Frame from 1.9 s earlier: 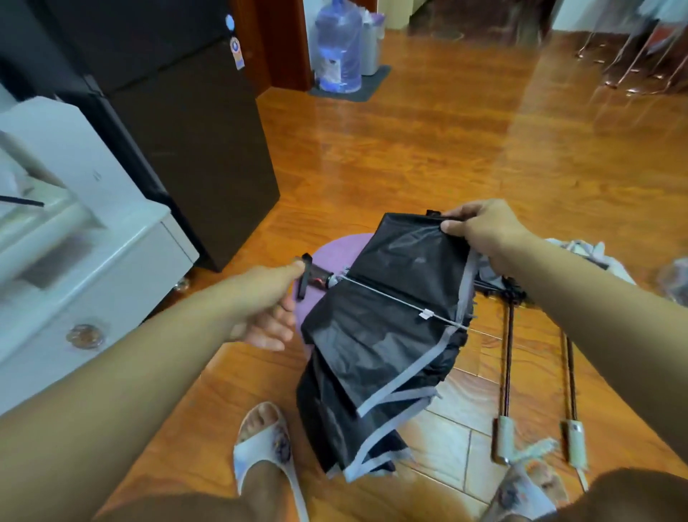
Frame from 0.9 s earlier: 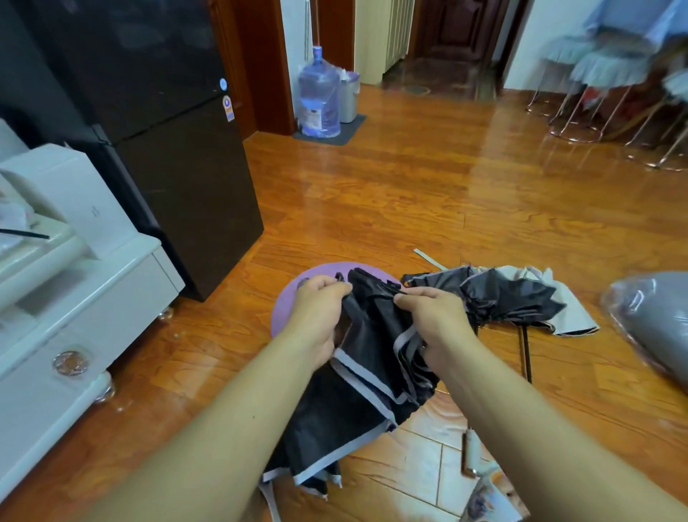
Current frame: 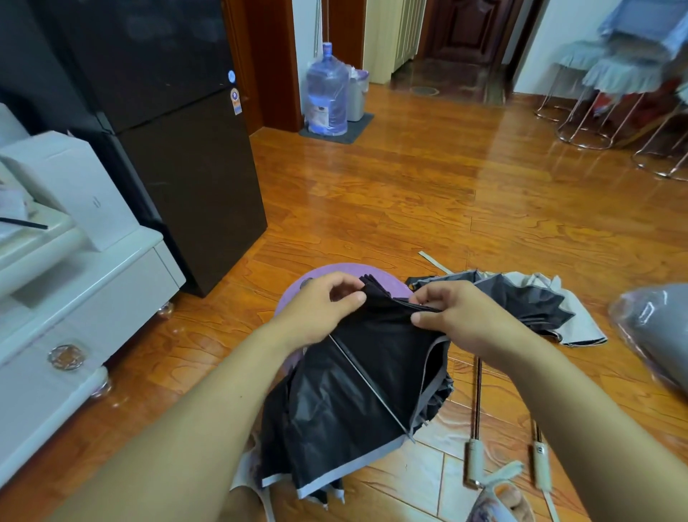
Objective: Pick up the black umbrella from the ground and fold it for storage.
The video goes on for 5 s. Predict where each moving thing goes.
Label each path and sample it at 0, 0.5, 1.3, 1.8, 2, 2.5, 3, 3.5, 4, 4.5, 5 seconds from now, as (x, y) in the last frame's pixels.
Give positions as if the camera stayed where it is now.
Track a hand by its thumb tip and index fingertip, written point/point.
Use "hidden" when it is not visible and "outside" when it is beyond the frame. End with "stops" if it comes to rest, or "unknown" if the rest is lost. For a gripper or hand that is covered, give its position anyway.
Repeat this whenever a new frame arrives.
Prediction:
black folding umbrella with gray trim: (360, 382) (359, 381) (360, 383) (358, 395) (353, 402) (373, 378) (375, 373) (373, 360) (375, 370) (372, 409) (395, 440)
left hand: (361, 298)/(364, 292) (367, 292)/(367, 309) (364, 306)/(405, 289) (365, 326)/(398, 304) (346, 330)/(370, 328) (352, 308)/(347, 302) (339, 322)/(354, 306) (336, 295)/(336, 279) (328, 290)/(348, 281) (352, 322)/(358, 311) (370, 351)/(399, 347)
right hand: (412, 318)/(407, 313) (413, 314)/(409, 309) (398, 315)/(404, 317) (397, 339)/(412, 343) (389, 351)/(403, 356) (431, 256)/(416, 240) (413, 228)/(403, 219) (408, 280)/(403, 250) (483, 290)/(478, 255) (376, 390)/(385, 297) (409, 405)/(394, 318)

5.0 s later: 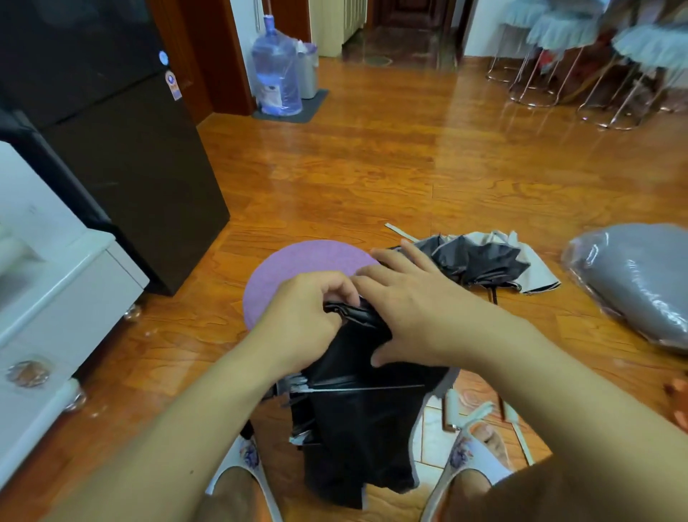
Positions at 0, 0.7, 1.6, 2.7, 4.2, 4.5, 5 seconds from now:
black folding umbrella with gray trim: (358, 393) (395, 411) (497, 415) (439, 357) (361, 324) (360, 322) (352, 322)
left hand: (329, 317)/(354, 307) (346, 352)/(350, 290) (322, 356)/(311, 359) (312, 343)/(293, 351) (353, 335)/(348, 274) (332, 338)/(335, 313) (313, 329)/(313, 309)
right hand: (370, 360)/(348, 283) (401, 336)/(404, 336) (485, 339)/(483, 334) (426, 296)/(394, 273) (416, 318)/(425, 359) (415, 339)/(421, 348) (398, 374)/(396, 374)

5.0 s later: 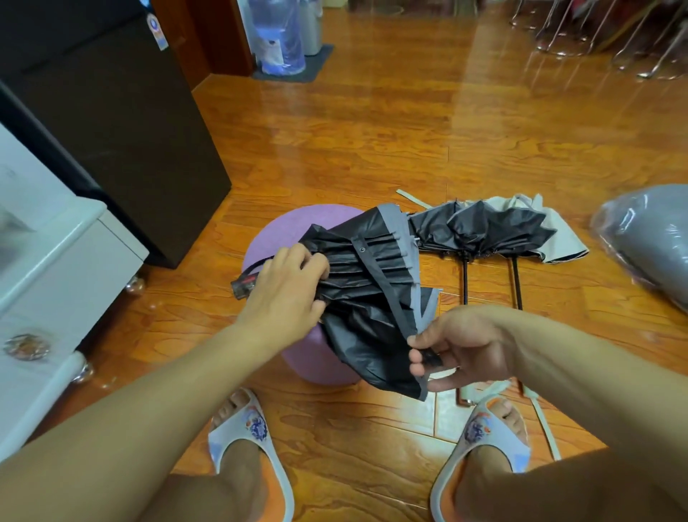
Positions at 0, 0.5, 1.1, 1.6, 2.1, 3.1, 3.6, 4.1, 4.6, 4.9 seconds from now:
black folding umbrella with gray trim: (360, 293) (360, 293) (366, 284) (368, 285) (368, 286) (371, 289) (371, 285) (374, 284) (362, 285) (372, 276)
left hand: (318, 300)/(316, 278) (320, 295)/(328, 281) (346, 291)/(346, 285) (334, 311)/(329, 314) (342, 273)/(334, 271) (357, 278)/(336, 250) (348, 285)/(337, 250) (347, 276)/(350, 274) (276, 299)/(268, 270) (285, 284)/(283, 267)
right hand: (413, 350)/(411, 351) (414, 333)/(417, 332) (428, 266)/(441, 264) (427, 258)/(436, 256) (425, 252)/(436, 259) (424, 239)/(427, 252) (428, 234)/(425, 252) (426, 231)/(424, 251) (432, 272)/(447, 300) (440, 291)/(447, 323)

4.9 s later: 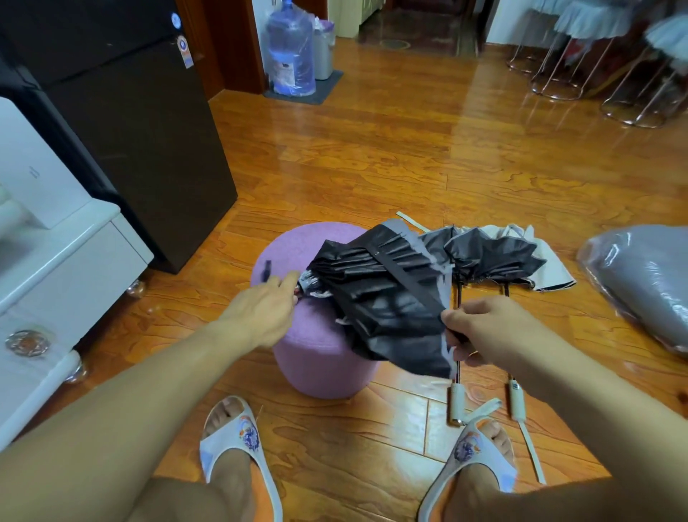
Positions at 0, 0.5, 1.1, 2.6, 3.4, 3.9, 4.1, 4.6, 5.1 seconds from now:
black folding umbrella with gray trim: (378, 293) (377, 240) (338, 274) (349, 282) (345, 281) (346, 275) (346, 276) (342, 273) (341, 268)
left hand: (294, 295)/(293, 279) (310, 294)/(291, 301) (288, 312)/(262, 314) (327, 270)/(325, 254) (305, 259)/(316, 259) (312, 257)/(306, 242) (316, 253)/(309, 249) (308, 241)/(299, 249) (294, 232)/(291, 241)
right hand: (443, 310)/(448, 340) (446, 258)/(437, 280) (369, 277)/(368, 285) (371, 211)/(371, 220) (383, 239)/(384, 211) (363, 201)/(362, 194) (370, 204)/(366, 197) (365, 182)/(358, 174) (377, 174)/(379, 175)

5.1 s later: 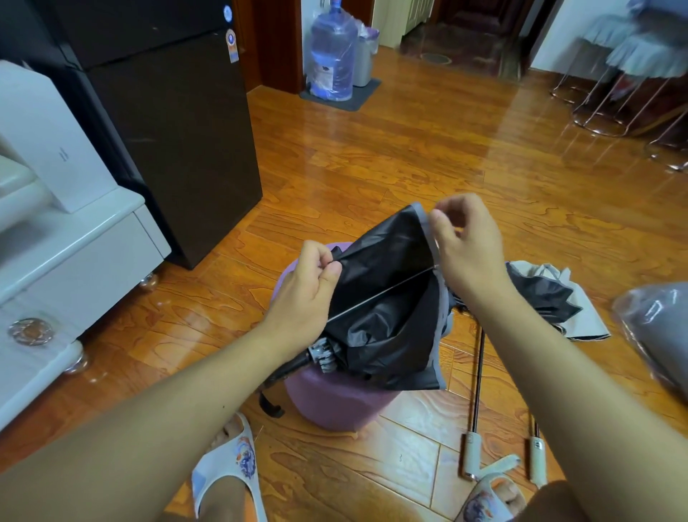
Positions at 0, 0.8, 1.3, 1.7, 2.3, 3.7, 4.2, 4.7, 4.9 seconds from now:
left hand: (334, 263)/(330, 273) (352, 336)/(344, 348) (339, 315)/(343, 330) (356, 324)/(353, 317) (338, 302)/(329, 267) (306, 243)/(290, 239) (337, 347)/(337, 355) (332, 307)/(318, 276) (349, 324)/(333, 264)
right hand: (435, 209)/(436, 211) (426, 344)/(429, 343) (445, 252)/(444, 271) (435, 239)/(429, 256) (432, 224)/(423, 205) (440, 282)/(441, 286) (436, 358)/(438, 344) (456, 250)/(453, 243) (457, 245)/(453, 239)

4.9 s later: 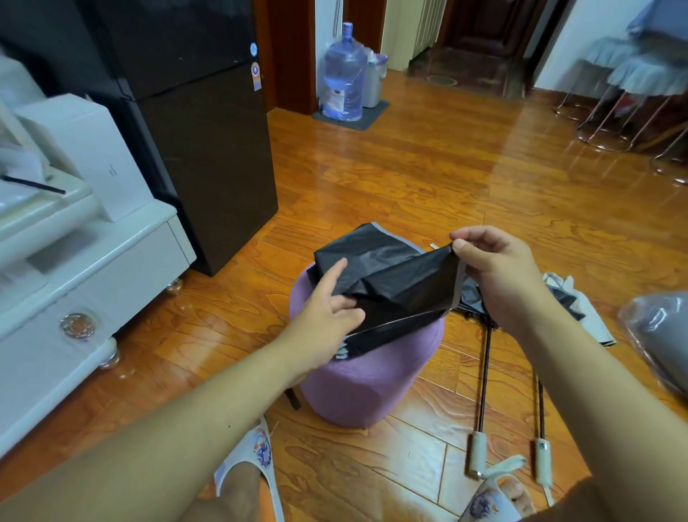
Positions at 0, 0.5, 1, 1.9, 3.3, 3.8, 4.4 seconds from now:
left hand: (360, 312)/(347, 261) (355, 322)/(351, 251) (347, 289)/(359, 257) (362, 302)/(363, 265) (357, 292)/(360, 296) (320, 359)/(314, 332) (323, 352)/(312, 348)
right hand: (453, 243)/(450, 238) (452, 232)/(449, 228) (454, 232)/(450, 227) (457, 229)/(454, 224) (453, 254)/(450, 249) (475, 317)/(470, 317) (424, 319)/(418, 315)

